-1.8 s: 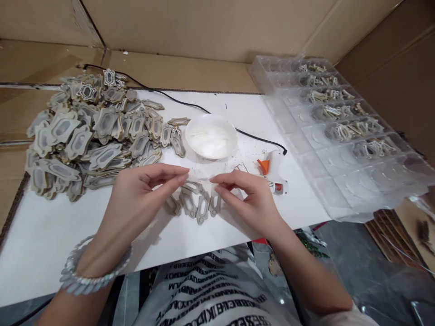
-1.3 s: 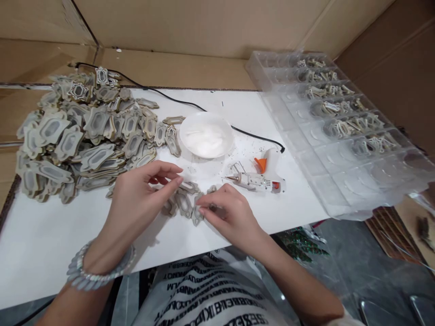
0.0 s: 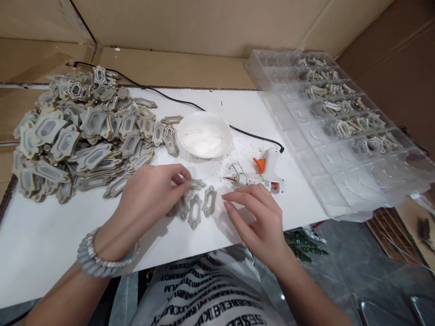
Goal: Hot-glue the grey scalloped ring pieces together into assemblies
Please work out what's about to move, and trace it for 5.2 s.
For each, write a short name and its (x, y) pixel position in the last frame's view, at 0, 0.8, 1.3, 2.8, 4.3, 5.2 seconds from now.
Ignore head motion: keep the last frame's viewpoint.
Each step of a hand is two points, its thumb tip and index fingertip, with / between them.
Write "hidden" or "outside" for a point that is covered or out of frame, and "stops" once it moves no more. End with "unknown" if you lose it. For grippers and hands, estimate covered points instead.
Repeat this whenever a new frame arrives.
left hand: (188, 182)/(187, 185) (192, 181)/(198, 177) (190, 179)/(193, 174) (188, 178)/(189, 184) (208, 218)/(210, 187) (208, 218)/(204, 196)
right hand: (230, 201)/(223, 203) (236, 141)/(231, 141) (213, 145)/(208, 135) (214, 118)/(212, 128) (219, 200)/(216, 209) (212, 195)/(207, 199)

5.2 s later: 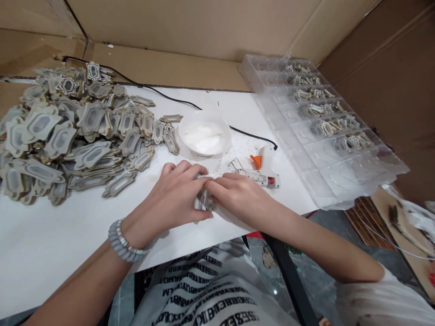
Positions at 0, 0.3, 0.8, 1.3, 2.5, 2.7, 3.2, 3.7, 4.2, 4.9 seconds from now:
white hot glue gun with orange trigger: (257, 178) (257, 178) (257, 178) (257, 178) (257, 178) (257, 178) (257, 178) (257, 178) (257, 178) (266, 177)
grey scalloped ring piece: (207, 198) (209, 198) (209, 198) (209, 198) (208, 198) (212, 196) (214, 185) (210, 194) (168, 147) (133, 115)
left hand: (209, 214)/(205, 193) (209, 214)/(211, 186) (207, 209)/(212, 185) (208, 209)/(212, 185) (210, 212)/(211, 185) (213, 208)/(212, 181) (218, 204)/(215, 167) (214, 196)/(221, 176) (161, 133)/(162, 118) (126, 101)/(117, 84)
right hand: (214, 191)/(209, 195) (220, 194)/(218, 197) (221, 207)/(216, 202) (221, 211)/(214, 203) (220, 209)/(210, 198) (230, 206)/(215, 193) (222, 218)/(203, 212) (222, 226)/(197, 225) (290, 152)/(264, 147) (273, 172)/(260, 161)

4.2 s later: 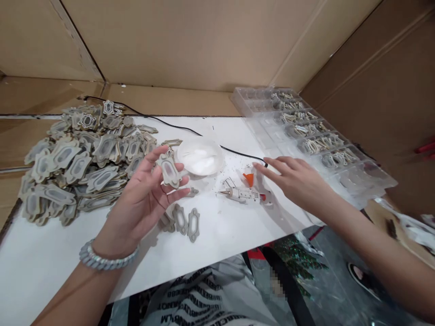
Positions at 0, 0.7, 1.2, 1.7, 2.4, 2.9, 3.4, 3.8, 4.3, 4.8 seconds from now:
white hot glue gun with orange trigger: (247, 196) (256, 195) (255, 138) (254, 160) (219, 200) (218, 200) (218, 200) (218, 200) (219, 200) (235, 174)
grey scalloped ring piece: (170, 172) (142, 147) (150, 146) (161, 163) (154, 163) (155, 163) (155, 163) (154, 162) (153, 162) (148, 159)
left hand: (164, 163)/(166, 149) (139, 139)/(133, 126) (157, 147)/(136, 136) (167, 157)/(156, 147) (156, 156)/(145, 149) (157, 156)/(147, 151) (159, 158)/(151, 150) (159, 157)/(154, 151) (154, 159)/(153, 152) (156, 156)/(145, 150)
right hand: (279, 172)/(256, 167) (262, 191)/(251, 180) (232, 150)/(232, 155) (234, 163)/(239, 172) (221, 183)/(211, 186) (221, 185)/(212, 188) (223, 185)/(213, 188) (222, 186)/(216, 188) (223, 185)/(217, 188) (235, 176)/(227, 175)

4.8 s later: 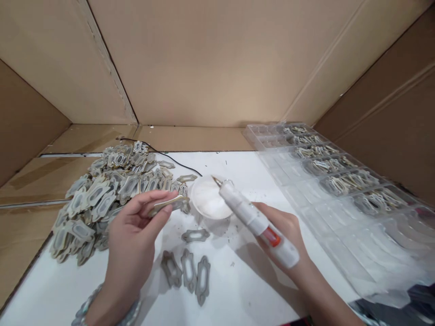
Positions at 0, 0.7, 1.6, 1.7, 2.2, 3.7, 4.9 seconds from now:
white hot glue gun with orange trigger: (253, 220) (283, 189) (267, 210) (261, 224) (239, 235) (225, 242) (226, 243)
grey scalloped ring piece: (167, 205) (200, 211) (225, 222) (222, 224) (213, 223) (183, 206) (182, 205)
left hand: (175, 202)/(165, 195) (201, 214)/(188, 202) (228, 238)/(221, 227) (227, 235)/(222, 234) (216, 218)/(219, 222) (187, 206)/(183, 207) (186, 208)/(183, 209)
right hand: (253, 224)/(244, 222) (254, 203)/(251, 198) (225, 233)/(229, 216) (222, 236)/(228, 220) (219, 245)/(224, 220) (237, 233)/(225, 232) (237, 234)/(226, 236)

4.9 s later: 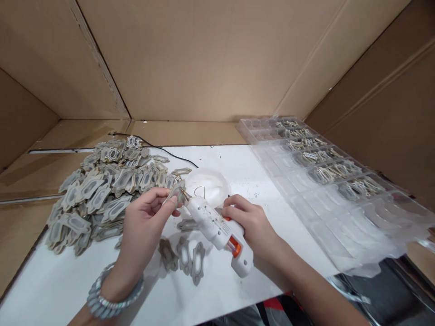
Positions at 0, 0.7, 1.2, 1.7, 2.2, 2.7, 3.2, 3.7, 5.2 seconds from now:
white hot glue gun with orange trigger: (218, 229) (220, 228) (230, 215) (241, 203) (243, 199) (243, 197) (243, 199) (250, 211) (230, 239)
grey scalloped ring piece: (175, 195) (175, 194) (166, 190) (84, 185) (97, 176) hidden hidden hidden hidden
grey scalloped ring piece: (169, 254) (169, 254) (169, 254) (169, 254) (169, 254) (167, 257) (170, 230) (171, 198) (173, 201)
left hand: (179, 197)/(177, 199) (177, 197)/(176, 198) (166, 192)/(166, 192) (87, 176)/(78, 182) (104, 168)/(100, 173) (147, 270)/(172, 258) (171, 235)/(176, 232) (172, 206)/(168, 213) (166, 210)/(170, 215)
right hand: (229, 221)/(218, 223) (227, 222)/(222, 227) (233, 219)/(233, 225) (238, 207)/(239, 212) (241, 204)/(241, 208) (241, 203)/(240, 204) (245, 205)/(240, 204) (242, 213)/(238, 211) (227, 229)/(222, 232)

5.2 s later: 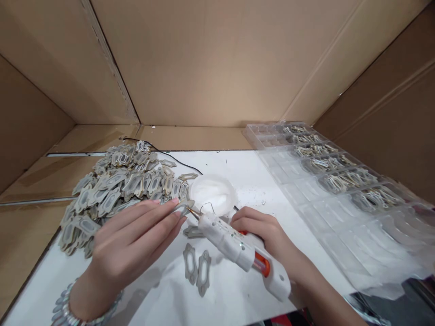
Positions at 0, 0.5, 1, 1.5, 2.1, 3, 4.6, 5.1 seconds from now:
white hot glue gun with orange trigger: (238, 248) (238, 247) (237, 246) (236, 245) (237, 244) (267, 195) (316, 181) hidden
grey scalloped ring piece: (181, 207) (182, 207) (182, 207) (181, 207) (180, 207) (222, 232) (213, 220) (176, 208)
left hand: (174, 216)/(178, 222) (173, 218)/(179, 220) (172, 220)/(179, 221) (174, 218)/(178, 219) (171, 219)/(176, 220) (222, 233)/(215, 222) (206, 218)/(221, 196) (181, 212)/(169, 202)
right hand: (235, 238)/(230, 241) (238, 241)/(237, 247) (238, 242)/(242, 248) (239, 243)/(242, 247) (239, 240)/(245, 246) (241, 219)/(237, 205) (279, 204)/(267, 194) unknown

